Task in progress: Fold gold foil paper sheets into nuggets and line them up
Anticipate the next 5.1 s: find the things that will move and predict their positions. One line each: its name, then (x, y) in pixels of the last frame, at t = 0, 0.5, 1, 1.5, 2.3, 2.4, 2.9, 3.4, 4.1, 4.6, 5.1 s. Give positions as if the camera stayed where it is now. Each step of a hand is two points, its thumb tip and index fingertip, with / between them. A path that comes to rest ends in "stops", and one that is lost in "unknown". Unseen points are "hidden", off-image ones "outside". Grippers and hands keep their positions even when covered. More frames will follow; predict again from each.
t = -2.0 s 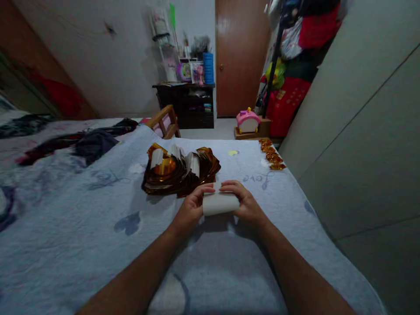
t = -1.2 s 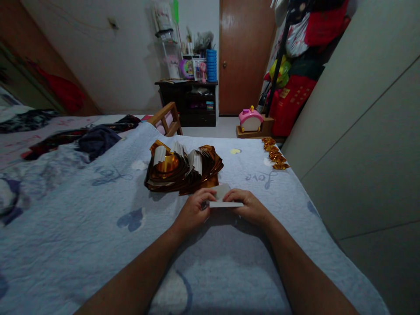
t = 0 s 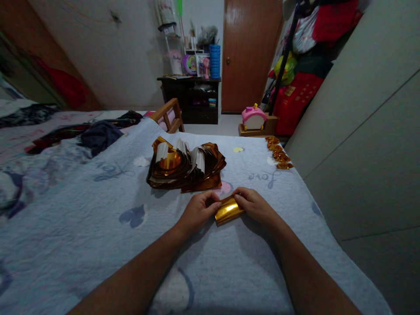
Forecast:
left hand: (221, 205)/(219, 206) (216, 205)/(219, 201) (214, 203)/(216, 205) (212, 202)/(212, 206) (211, 200)/(211, 205) (211, 200)/(211, 205) (212, 200)/(211, 204) (210, 200)/(211, 200) (211, 200)/(216, 203) (199, 202)/(208, 199) (213, 200)/(213, 203)
right hand: (235, 197)/(231, 202) (233, 201)/(231, 193) (234, 202)/(233, 203) (234, 201)/(231, 202) (234, 200)/(229, 200) (234, 200)/(229, 199) (234, 199)/(229, 200) (233, 200)/(229, 201) (230, 201)/(226, 205) (225, 208)/(226, 203) (225, 207)/(225, 203)

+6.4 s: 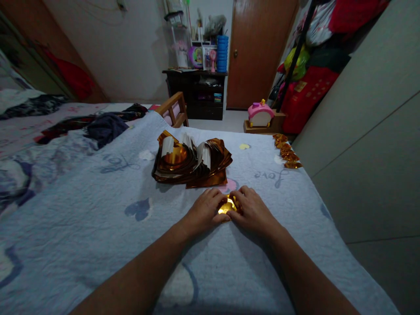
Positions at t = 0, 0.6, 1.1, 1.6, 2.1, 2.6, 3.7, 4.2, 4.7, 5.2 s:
left hand: (229, 218)/(227, 205) (228, 222)/(227, 205) (228, 220)/(228, 206) (230, 222)/(227, 211) (230, 218)/(233, 218) (229, 215)/(230, 217) (230, 215)/(229, 218) (228, 221)/(226, 219) (225, 212)/(225, 217) (227, 209)/(226, 216)
right hand: (230, 211)/(230, 200) (239, 213)/(235, 193) (250, 208)/(243, 186) (243, 216)/(238, 211) (242, 213)/(238, 211) (230, 213)/(229, 215) (236, 212)/(236, 217) (237, 211)/(235, 216) (242, 208)/(240, 212) (242, 205)/(241, 210)

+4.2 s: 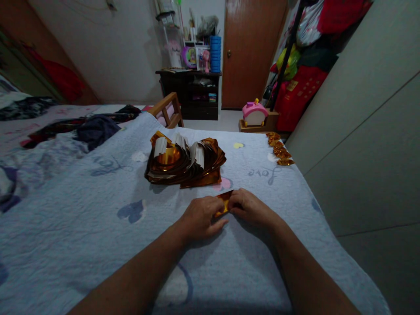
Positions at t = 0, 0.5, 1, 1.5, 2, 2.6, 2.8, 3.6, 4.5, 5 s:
left hand: (223, 219)/(220, 217) (219, 210)/(219, 215) (221, 207)/(220, 214) (219, 206)/(216, 213) (218, 206)/(215, 211) (218, 207)/(216, 212) (218, 207)/(216, 211) (224, 215)/(227, 213) (226, 211)/(228, 213) (222, 208)/(221, 210)
right hand: (231, 209)/(229, 214) (236, 205)/(234, 210) (236, 202)/(235, 208) (237, 202)/(238, 208) (237, 201)/(238, 205) (236, 202)/(238, 206) (236, 202)/(238, 206) (238, 202)/(238, 205) (231, 204)/(229, 208) (227, 204)/(225, 205)

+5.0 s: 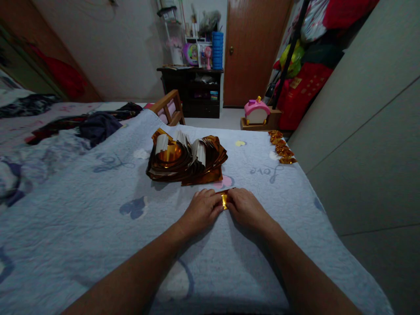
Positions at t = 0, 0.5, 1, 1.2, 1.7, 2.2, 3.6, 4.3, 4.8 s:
left hand: (224, 206)/(222, 208) (222, 206)/(216, 204) (220, 208)/(215, 204) (220, 208)/(215, 204) (220, 207)/(218, 206) (224, 203)/(224, 203) (220, 190)/(218, 194) (221, 189)/(220, 189) (225, 196)/(225, 194)
right hand: (228, 201)/(226, 203) (227, 203)/(227, 197) (237, 201)/(237, 179) (245, 197)/(243, 176) (229, 208)/(226, 207) (226, 202)/(222, 203) (233, 190)/(234, 195) (233, 193)/(231, 180) (233, 193)/(236, 190)

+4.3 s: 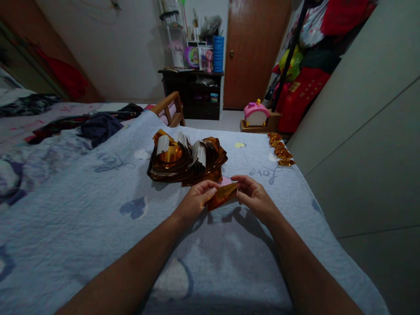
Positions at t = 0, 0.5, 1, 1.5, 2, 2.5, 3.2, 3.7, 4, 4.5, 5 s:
gold foil sheet with white back: (223, 195) (228, 199) (226, 192) (225, 189) (223, 209) (220, 203) (220, 208) (222, 205) (225, 209) stops
left hand: (221, 189)/(220, 190) (225, 196)/(224, 195) (222, 213)/(229, 204) (226, 198)/(226, 189) (223, 199)/(224, 187) (219, 191)/(212, 188) (223, 195)/(220, 198) (217, 196)/(215, 191) (214, 204)/(217, 205) (210, 212)/(221, 214) (206, 220)/(223, 213)
right hand: (232, 194)/(231, 181) (233, 194)/(235, 191) (232, 189)/(231, 191) (232, 189)/(234, 189) (223, 204)/(225, 204) (226, 200)/(229, 188) (223, 204)/(225, 192) (230, 198)/(235, 184) (232, 199)/(233, 191) (237, 204)/(230, 206) (239, 214)/(230, 208)

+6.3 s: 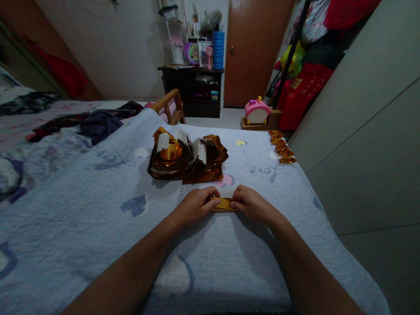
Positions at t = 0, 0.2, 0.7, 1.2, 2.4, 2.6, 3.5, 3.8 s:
gold foil sheet with white back: (223, 200) (223, 202) (222, 201) (221, 201) (222, 189) stops
left hand: (219, 201)/(219, 204) (217, 203)/(216, 207) (214, 205)/(212, 203) (214, 205)/(209, 203) (218, 193)/(219, 185) (218, 193)/(219, 185) (216, 190)/(218, 186) (216, 189)/(218, 186)
right hand: (232, 205)/(232, 210) (232, 206)/(234, 209) (234, 206)/(234, 205) (234, 207)/(235, 201) (228, 194)/(227, 193) (229, 193)/(227, 193) (230, 192)/(232, 197) (229, 192)/(230, 196)

